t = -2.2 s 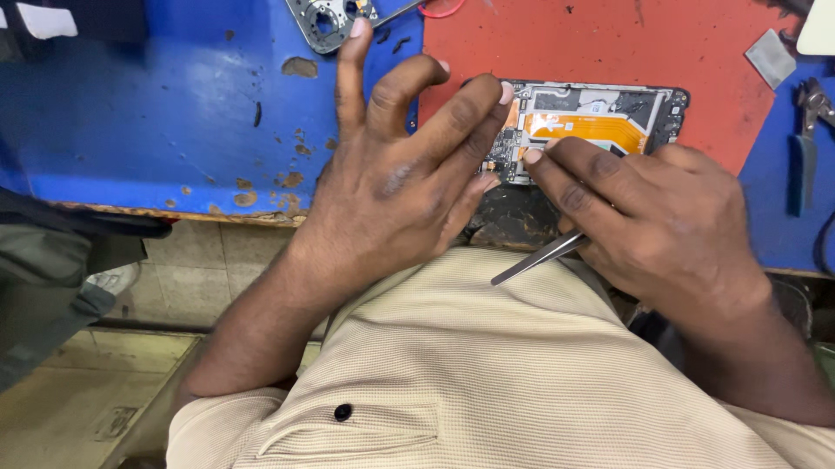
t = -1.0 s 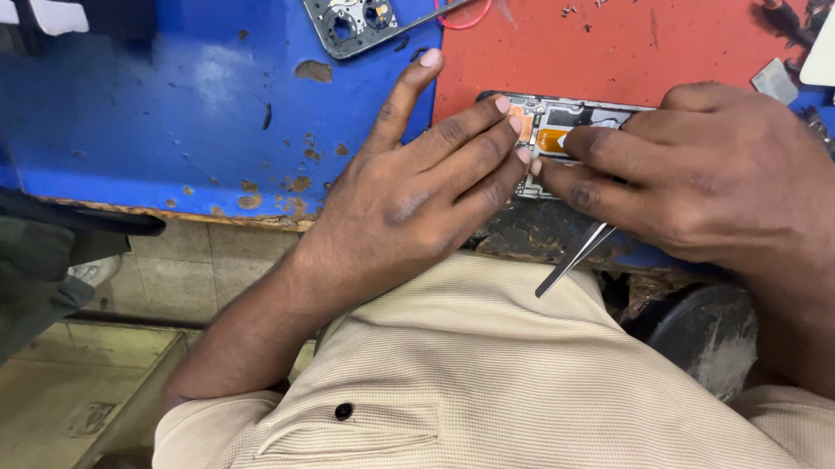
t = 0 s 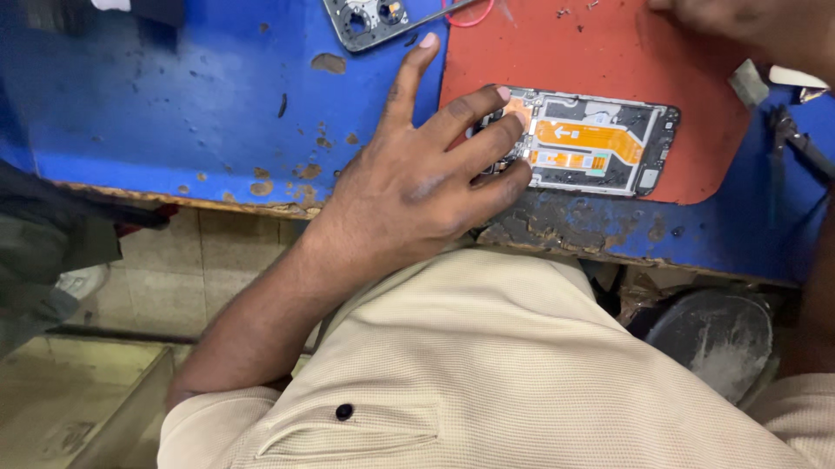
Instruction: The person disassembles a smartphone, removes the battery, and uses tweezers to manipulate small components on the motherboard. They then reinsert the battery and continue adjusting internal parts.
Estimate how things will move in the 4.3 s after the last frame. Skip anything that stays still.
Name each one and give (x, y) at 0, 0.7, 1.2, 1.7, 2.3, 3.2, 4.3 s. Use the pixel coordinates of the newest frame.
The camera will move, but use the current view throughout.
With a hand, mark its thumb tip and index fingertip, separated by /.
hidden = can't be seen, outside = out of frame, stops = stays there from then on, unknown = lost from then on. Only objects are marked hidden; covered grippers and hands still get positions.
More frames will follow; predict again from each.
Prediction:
opened smartphone: (574, 141) (572, 142) (573, 142) (577, 143) (570, 128) (573, 144) (548, 152)
yellow-edged battery: hidden (650, 129) (605, 146) (589, 146) (574, 140) stops
metal tweezers: (650, 218) (733, 207) (662, 220) (614, 239) (547, 208) (721, 95) (706, 143)
left hand: (495, 190)/(509, 171) (489, 185)/(505, 167) (486, 183)/(502, 165) (485, 188)/(502, 168) (503, 193)/(525, 166) (497, 192)/(535, 106) (525, 160)/(483, 120)
right hand: (658, 72)/(623, 28) (655, 182)/(646, 122) (611, 194)/(602, 140) (607, 200)/(587, 156) (574, 170)/(539, 119) (723, 166)/(744, 136) (579, 174)/(601, 163)

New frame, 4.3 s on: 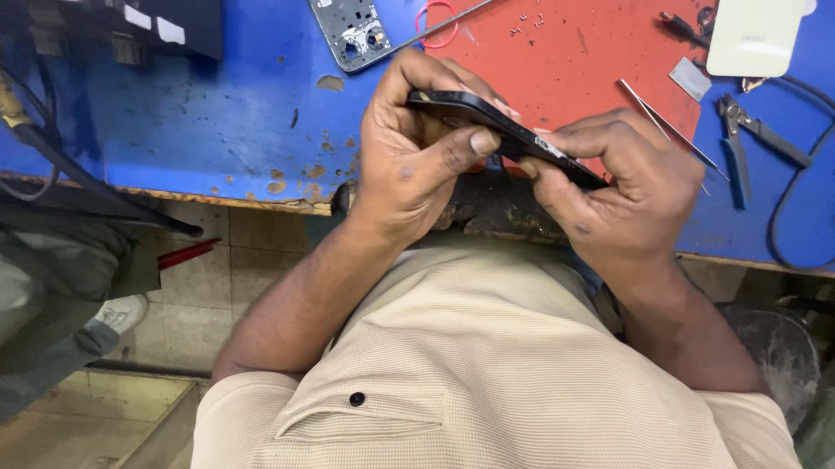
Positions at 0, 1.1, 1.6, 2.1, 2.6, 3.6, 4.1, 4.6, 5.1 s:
opened smartphone: (509, 134) (519, 133) (517, 132) (518, 132) (512, 128) (502, 119) stops
pale phone back cover: (757, 33) (757, 33) (744, 47) (822, 56) hidden hidden hidden hidden hidden
square camera module: hidden hidden hidden hidden hidden hidden (396, 139) (408, 139) (415, 139)
left hand: (487, 139)/(452, 111) (445, 178)/(449, 134) (443, 177)/(447, 134) (444, 177)/(449, 133) (413, 155)/(420, 127) (426, 178)/(433, 149) (434, 182)/(434, 153) stops
right hand: (543, 156)/(557, 143) (565, 170)/(562, 157) (779, 66)/(775, 49) (780, 72)/(790, 63) unknown

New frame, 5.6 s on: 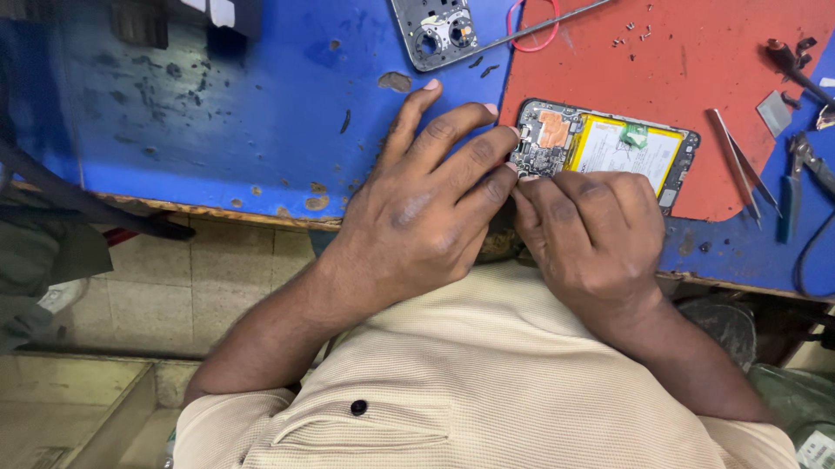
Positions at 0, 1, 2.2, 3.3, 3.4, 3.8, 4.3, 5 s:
opened smartphone: (601, 154) (604, 154) (619, 171) stops
square camera module: (524, 180) (531, 179) (544, 185) stops
small black component: hidden hidden hidden hidden hidden hidden (628, 114) (583, 149)
left hand: (496, 204)/(506, 171) (501, 203)/(513, 173) (507, 208)/(552, 108) (504, 181)/(536, 104) (503, 184)/(535, 106) (503, 186)/(537, 105) (506, 183)/(541, 103) (506, 181)/(546, 97)
right hand: (522, 188)/(536, 179) (538, 211)/(526, 191) (833, 85)/(831, 73) (773, 120)/(754, 141) (732, 131)/(730, 157) (680, 110)/(667, 121) (658, 111)/(636, 76) (605, 137)/(601, 130)

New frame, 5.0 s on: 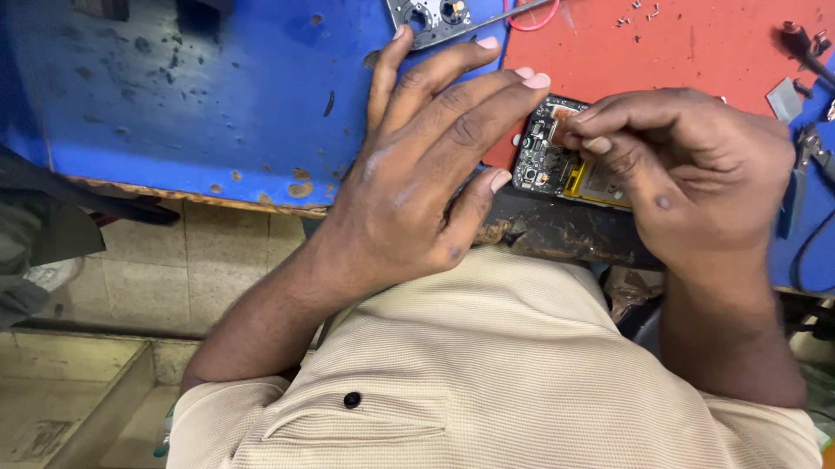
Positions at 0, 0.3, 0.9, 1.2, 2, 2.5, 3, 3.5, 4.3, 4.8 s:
small black component: (574, 138) (567, 134) (524, 143) hidden hidden hidden hidden hidden hidden hidden
left hand: (494, 170)/(535, 83) (495, 169)/(538, 82) (497, 170)/(536, 81) (487, 164)/(532, 81) (487, 162)/(527, 83) (483, 168)/(517, 100) (473, 168)/(519, 95) (478, 166)/(519, 95) (484, 165)/(524, 95) (519, 172)/(556, 117)
right hand: (598, 126)/(593, 118) (594, 131)/(591, 117) (547, 155)/(533, 130) (616, 135)/(598, 112) (574, 174)/(544, 149) unknown

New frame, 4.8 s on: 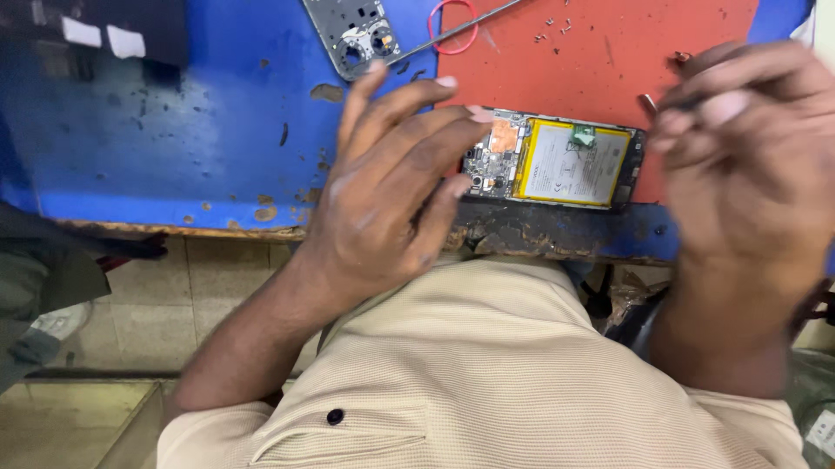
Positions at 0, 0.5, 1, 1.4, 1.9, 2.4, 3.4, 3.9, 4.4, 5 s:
small camera with flex connector: (689, 107) (536, 174) (516, 182) (512, 182) (512, 184) (522, 193) hidden hidden hidden hidden
left hand: (464, 177)/(482, 122) (512, 175)/(506, 160) (496, 172)/(507, 179) (496, 180)/(504, 187) (499, 175)/(506, 180) (449, 148)/(455, 158) (347, 113)/(352, 99) (333, 110)/(344, 77) (353, 125)/(357, 96) (366, 121)/(362, 95)
right hand: (717, 120)/(709, 118) (553, 168)/(566, 145) (533, 178)/(541, 164) (523, 185)/(543, 176) (508, 189)/(535, 196) (515, 179)/(530, 186) (516, 169)/(487, 157) (547, 163)/(508, 145) (535, 171)/(493, 156) (502, 153)/(482, 139)

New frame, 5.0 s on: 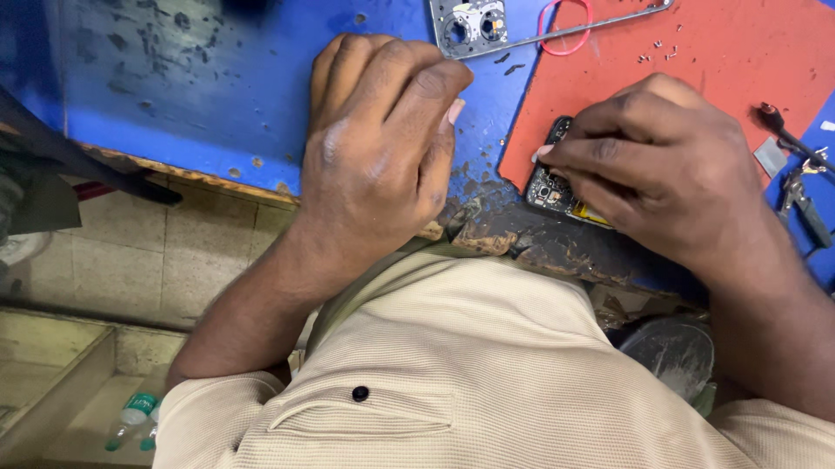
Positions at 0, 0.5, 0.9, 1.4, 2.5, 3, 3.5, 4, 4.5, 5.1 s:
opened smartphone: (574, 193) (574, 193) (574, 193) (619, 168) (594, 180) (626, 181) (616, 184) (612, 181) (614, 181) (672, 180)
left hand: (449, 108)/(458, 81) (443, 112)/(457, 83) (448, 125)/(464, 96) (510, 192)/(521, 172) (503, 198)/(537, 164) (504, 201)/(535, 173) (489, 201)/(530, 177) (501, 202)/(520, 181) (496, 211)/(521, 179) (563, 143)/(590, 122)
right hand: (565, 168)/(554, 150) (584, 191)/(552, 164) (599, 202)/(570, 165) (612, 186)/(606, 176) (606, 193)/(598, 176) (652, 196)/(647, 185) (627, 206)/(637, 184) (607, 209)/(616, 184) (585, 234)/(609, 187) (672, 185)/(671, 155)

